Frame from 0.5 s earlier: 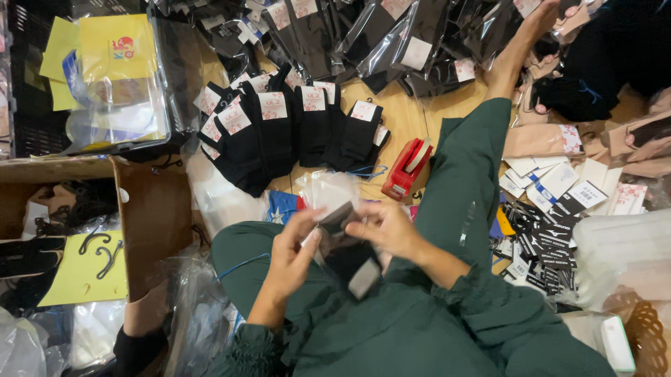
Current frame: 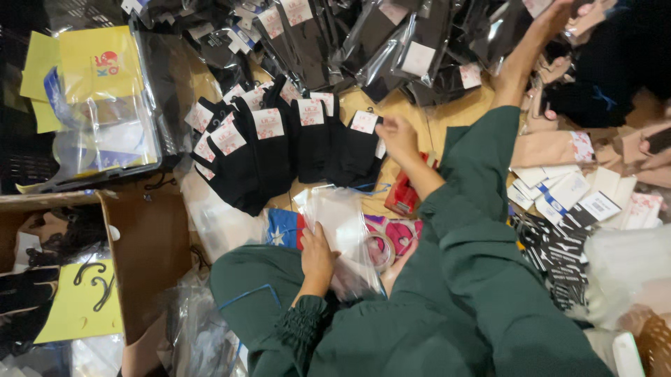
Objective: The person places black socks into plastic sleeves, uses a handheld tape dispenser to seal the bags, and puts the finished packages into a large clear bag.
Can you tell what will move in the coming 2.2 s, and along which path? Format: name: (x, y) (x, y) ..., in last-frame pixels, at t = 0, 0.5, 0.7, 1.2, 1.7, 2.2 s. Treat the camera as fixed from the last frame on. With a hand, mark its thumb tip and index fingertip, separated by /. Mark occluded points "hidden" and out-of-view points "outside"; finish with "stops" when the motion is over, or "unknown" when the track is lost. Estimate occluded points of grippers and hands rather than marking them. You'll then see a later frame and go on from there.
black sock pair with floral label: (356, 148) (364, 138) (388, 139) (378, 279) (377, 329) (383, 323)
clear plastic sleeve: (340, 236) (337, 238) (334, 239) (323, 275) (334, 237) (303, 294)
left hand: (338, 253)/(316, 222) (318, 239)/(308, 246) (325, 244)/(320, 248) (285, 240)/(288, 239) (377, 313)/(375, 281) (354, 312)/(373, 277)
right hand: (376, 123)/(387, 113) (376, 126)/(385, 120) (404, 132)/(406, 123) (381, 276)/(381, 255) (373, 293)/(370, 250) (385, 268)/(372, 291)

